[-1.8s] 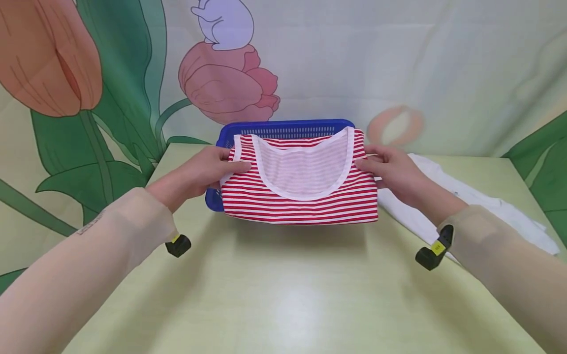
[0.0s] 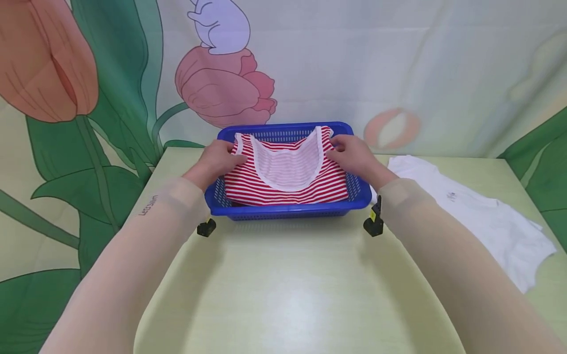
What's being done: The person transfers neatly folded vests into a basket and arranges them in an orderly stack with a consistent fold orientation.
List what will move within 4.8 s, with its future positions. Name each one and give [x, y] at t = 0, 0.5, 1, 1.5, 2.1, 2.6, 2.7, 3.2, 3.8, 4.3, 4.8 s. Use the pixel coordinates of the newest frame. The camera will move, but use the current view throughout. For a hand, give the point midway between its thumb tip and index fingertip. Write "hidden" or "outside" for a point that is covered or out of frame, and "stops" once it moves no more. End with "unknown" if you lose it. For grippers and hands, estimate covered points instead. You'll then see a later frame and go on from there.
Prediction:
left hand: [240, 156] [239, 157] [236, 157] [251, 175] [254, 179] [266, 170] [269, 169] [297, 177] [354, 219] [383, 234] [382, 217]
right hand: [316, 152] [315, 152] [320, 152] [309, 172] [307, 177] [329, 167] [338, 167] [376, 184] [408, 222] [418, 228] [424, 232]

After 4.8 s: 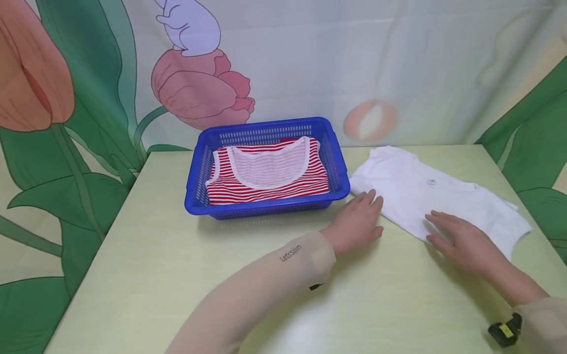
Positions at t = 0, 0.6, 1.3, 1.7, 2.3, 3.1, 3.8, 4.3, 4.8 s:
white folded vest: [435, 203] [435, 201] [427, 210] [427, 214] [426, 219] [414, 247] [395, 260] stops
left hand: [363, 209] [363, 210] [366, 232] [370, 218] [366, 226] [353, 269] [334, 289] [296, 238] [290, 244]
right hand: [404, 221] [406, 228] [410, 236] [426, 225] [434, 229] [427, 253] [410, 260] [441, 228] [456, 238]

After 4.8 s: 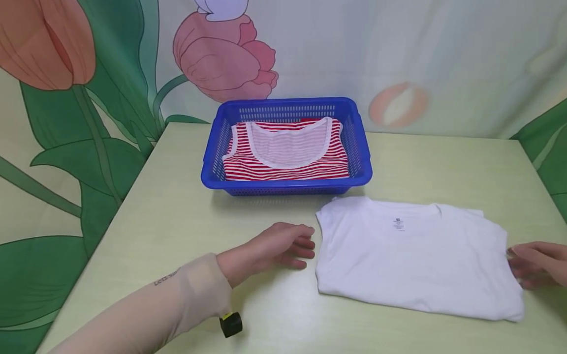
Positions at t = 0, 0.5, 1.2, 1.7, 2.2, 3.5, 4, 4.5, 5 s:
white folded vest: [414, 256] [414, 257] [412, 260] [409, 258] [409, 258] [417, 266] [428, 259] [416, 219] [375, 187]
left hand: [304, 229] [314, 231] [322, 239] [329, 237] [334, 234] [329, 234] [330, 226] [313, 189] [280, 163]
right hand: [478, 238] [475, 245] [461, 248] [455, 245] [444, 244] [458, 242] [474, 226] [474, 194] [434, 167]

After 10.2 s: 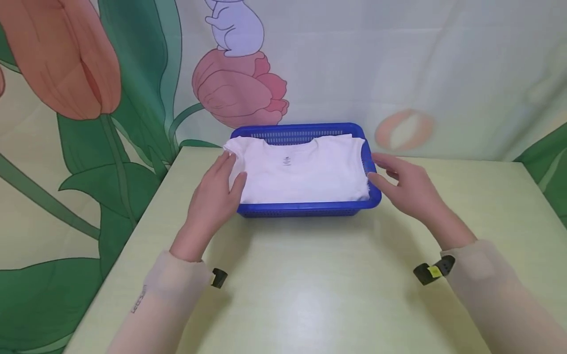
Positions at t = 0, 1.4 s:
left hand: [238, 166] [222, 222]
right hand: [355, 167] [406, 226]

